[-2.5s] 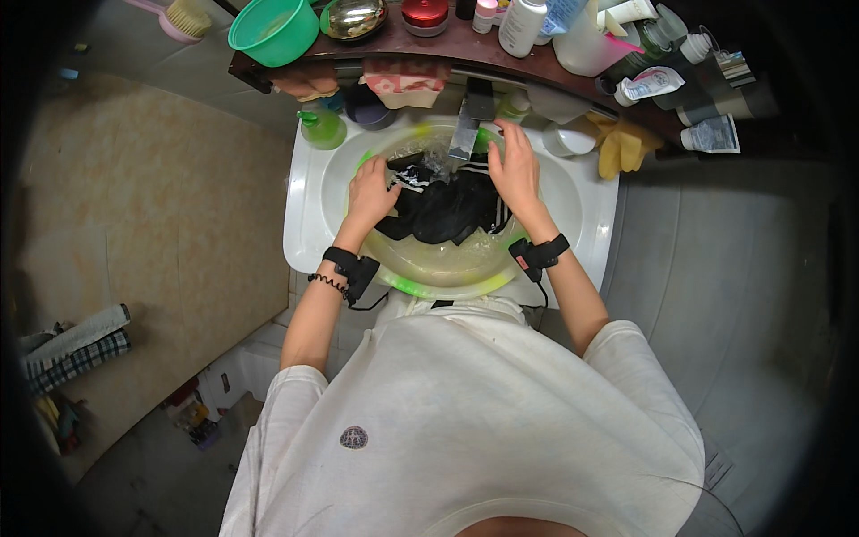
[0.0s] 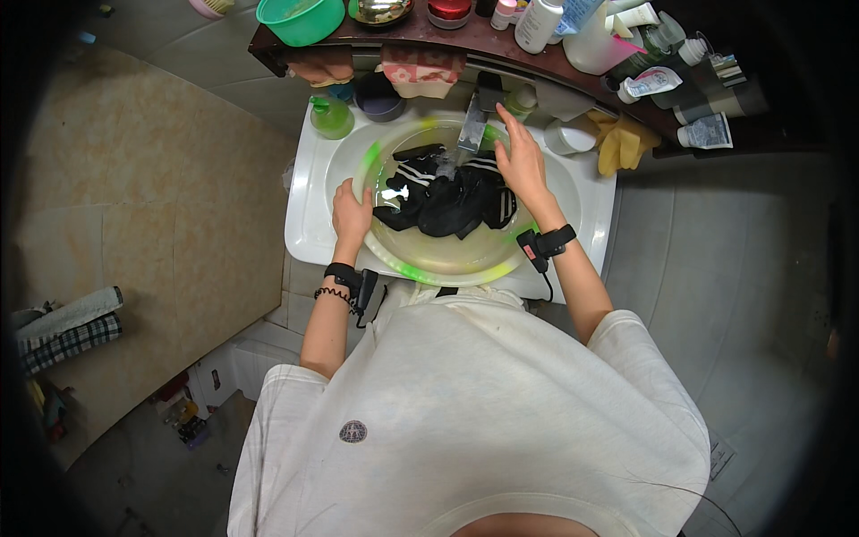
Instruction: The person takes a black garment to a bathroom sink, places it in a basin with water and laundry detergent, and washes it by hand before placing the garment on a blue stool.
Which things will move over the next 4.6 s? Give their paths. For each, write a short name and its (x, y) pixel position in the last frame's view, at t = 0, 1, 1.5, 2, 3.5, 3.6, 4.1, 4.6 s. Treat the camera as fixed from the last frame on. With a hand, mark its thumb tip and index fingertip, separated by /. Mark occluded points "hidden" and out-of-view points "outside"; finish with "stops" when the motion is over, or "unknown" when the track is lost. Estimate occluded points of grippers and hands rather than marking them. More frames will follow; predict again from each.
translucent basin with green and yellow rim: (447, 201) (447, 201) (447, 201) (447, 201) (442, 199) (438, 201) (424, 202) (383, 210)
black garment with white stripes: (447, 196) (447, 196) (447, 196) (447, 196) (441, 196) (436, 198) (426, 199) (380, 214)
right hand: (503, 143)/(503, 108) (503, 145)/(504, 108) (503, 144)/(504, 108) (503, 145)/(504, 107) (536, 164)/(537, 166) (533, 163)/(534, 164) (511, 150)/(515, 154) (445, 166)/(446, 160)

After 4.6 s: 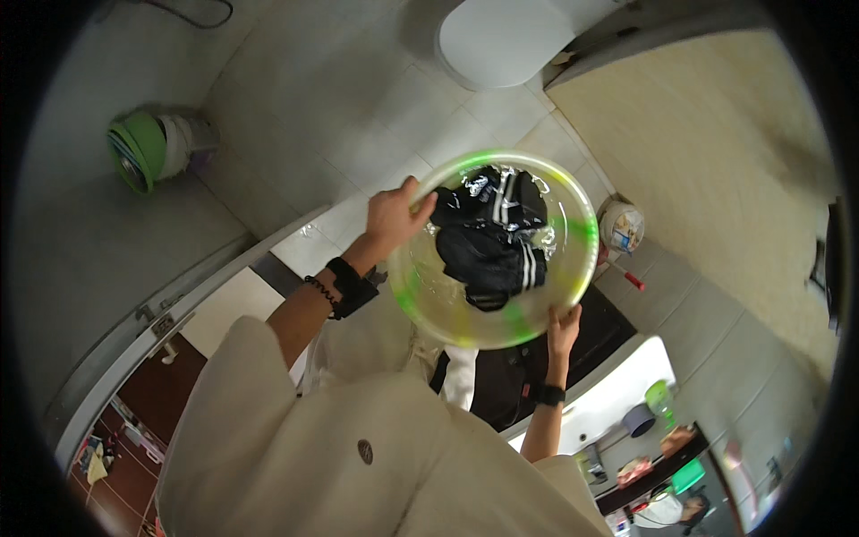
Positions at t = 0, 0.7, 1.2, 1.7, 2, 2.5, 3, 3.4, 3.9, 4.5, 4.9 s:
translucent basin with green and yellow rim: (494, 250) (452, 157) (454, 171) stops
black garment with white stripes: (490, 239) (444, 154) (455, 167) stops
white laundry detergent bag: hidden (457, 369) (457, 369) (457, 369) (457, 369) (457, 369) (457, 369) (466, 368) (448, 370) (463, 307) (503, 257)
left hand: (433, 206)/(413, 201) (397, 180)/(382, 184) (423, 217)/(415, 211) (514, 362)/(506, 350) (491, 408)/(483, 402) (490, 401)/(492, 396) (469, 370)/(467, 372) (476, 359)/(478, 359) (476, 378)/(475, 375) (500, 359)/(494, 353) (508, 310)/(502, 307)
right hand: (553, 310)/(562, 306) (521, 157)/(530, 146) (549, 178)/(552, 147) (630, 199)/(627, 173) (536, 135)/(531, 119) (385, 252)/(379, 242) (431, 341)/(434, 323) (426, 346)/(435, 332) (487, 287)/(485, 270) (512, 220)/(456, 207) (613, 191)/(594, 192)

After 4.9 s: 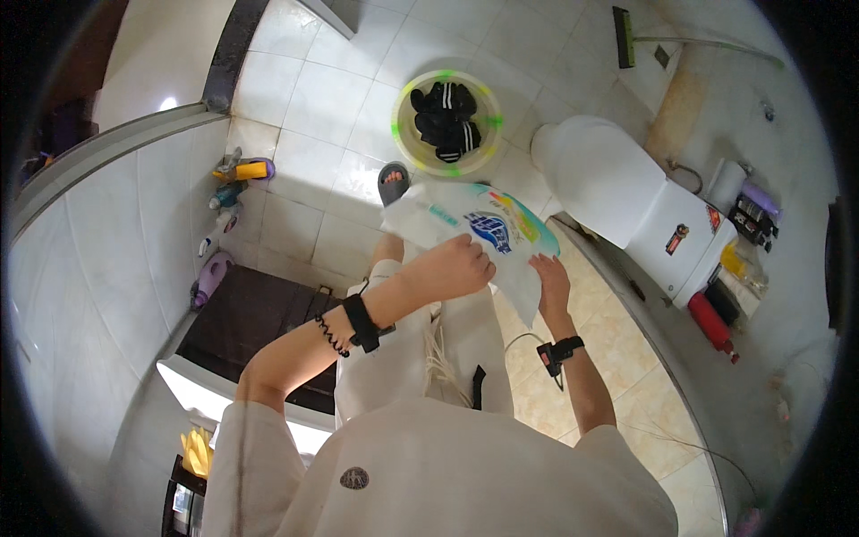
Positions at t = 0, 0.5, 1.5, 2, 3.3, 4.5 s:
white laundry detergent bag: (481, 235) (501, 229) (490, 229) (515, 266) (492, 241) (318, 249)
left hand: (472, 274)/(472, 269) (483, 237)/(489, 229) (438, 230)/(428, 209) (460, 215)/(476, 221) (488, 262)/(482, 275) (332, 261)/(343, 267)
right hand: (539, 273)/(533, 261) (528, 292)/(530, 283) (524, 291)/(530, 289) (528, 338)/(538, 324) (527, 296)/(526, 281) (550, 227)/(549, 218)

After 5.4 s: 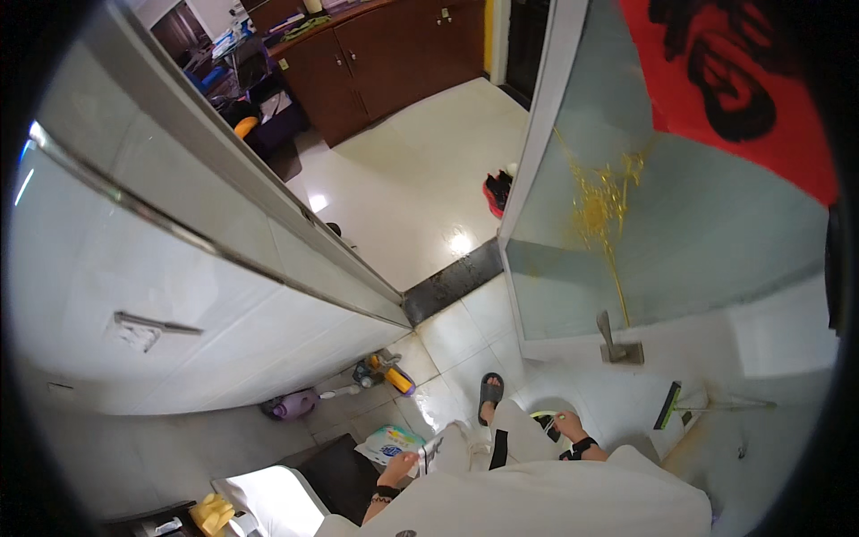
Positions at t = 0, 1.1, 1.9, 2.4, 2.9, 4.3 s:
blue strap folding stool: hidden hidden (226, 268) (226, 268) (226, 268) (282, 314)
white cloth bag: hidden hidden (217, 300) (217, 300) (217, 300) (232, 322)
left hand: (416, 458)/(413, 459) (363, 258)/(366, 263) (282, 189)/(282, 194) (298, 161)/(301, 166) (262, 183)/(265, 190) (270, 294)/(281, 294)
right hand: (553, 418)/(553, 420) (478, 164)/(481, 170) (297, 141)/(300, 143) (251, 184)/(255, 185) (232, 223)/(232, 226) (234, 316)/(233, 330)

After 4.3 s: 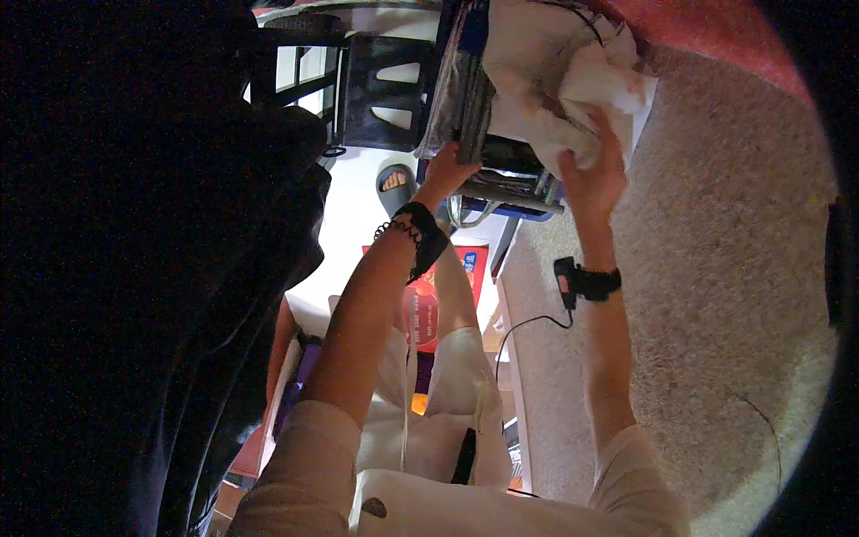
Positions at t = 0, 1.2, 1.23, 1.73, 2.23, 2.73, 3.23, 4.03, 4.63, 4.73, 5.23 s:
blue strap folding stool: (470, 94) (491, 102) (490, 100) (520, 111) (496, 121) (424, 251) (415, 388) (202, 505) (71, 372) (48, 335) hidden
white cloth bag: (570, 81) (588, 102) (586, 99) (603, 97) (598, 106) (595, 114) (536, 146) (536, 146) hidden hidden hidden
left hand: (481, 163)/(465, 150) (502, 174)/(498, 171) (503, 172)/(497, 168) (522, 185)/(510, 171) (493, 180)/(480, 168) (390, 321)/(384, 308) (386, 431)/(384, 421) (184, 469)/(165, 469) (118, 402)/(95, 397) (99, 384)/(78, 375) unknown
right hand: (580, 156)/(607, 116) (524, 83)/(565, 54) (525, 82)/(565, 55) (563, 75)/(602, 68) (601, 97)/(633, 85) (603, 125)/(633, 114) (489, 234)/(497, 216) (258, 514)/(237, 521) (94, 392)/(77, 381) (67, 357)/(50, 345) unknown

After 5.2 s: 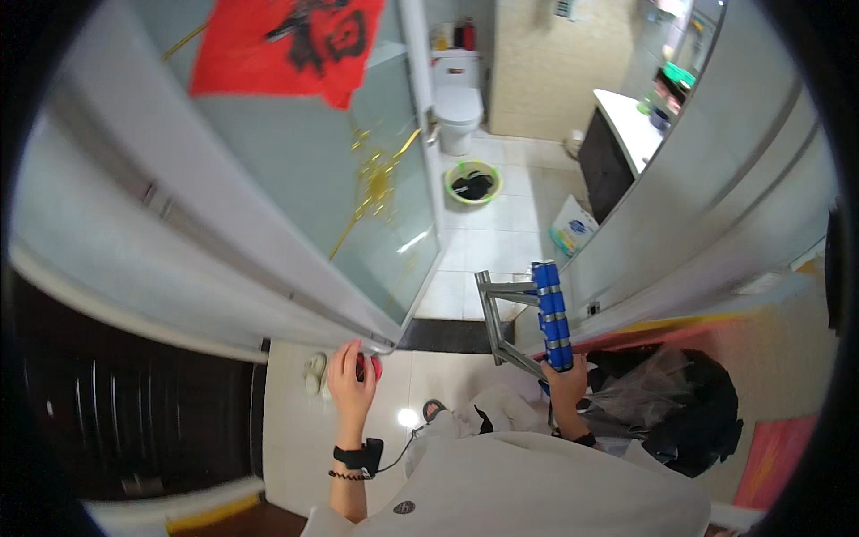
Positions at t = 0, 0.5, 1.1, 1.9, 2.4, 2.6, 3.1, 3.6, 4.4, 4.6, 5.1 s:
blue strap folding stool: (533, 318) (532, 237) (589, 185) (534, 114) (514, 116) (501, 113) (463, 121) (434, 93) (428, 106) (419, 120) (404, 153)
frosted glass door with red decoration: (342, 168) (342, 168) (342, 168) (359, 294) (327, 368) (339, 342) hidden hidden (451, 104) stops
left hand: (368, 364)/(360, 347) (440, 233)/(441, 213) (458, 170)/(452, 166) (449, 223)/(435, 237) (436, 287)/(432, 297) (419, 290)/(413, 298) (345, 201)/(341, 206) (398, 91)/(400, 97) (422, 102)/(424, 108) (408, 112)/(412, 117) (389, 149)/(395, 150)
right hand: (546, 365)/(568, 361) (546, 278)/(560, 276) (589, 209)/(603, 213) (557, 123)/(563, 116) (531, 120)/(542, 119) (517, 116)/(529, 117) (471, 117)/(486, 130) (432, 93)/(443, 105) (419, 111)/(418, 120) (412, 125)/(409, 135) (403, 154)/(403, 161)

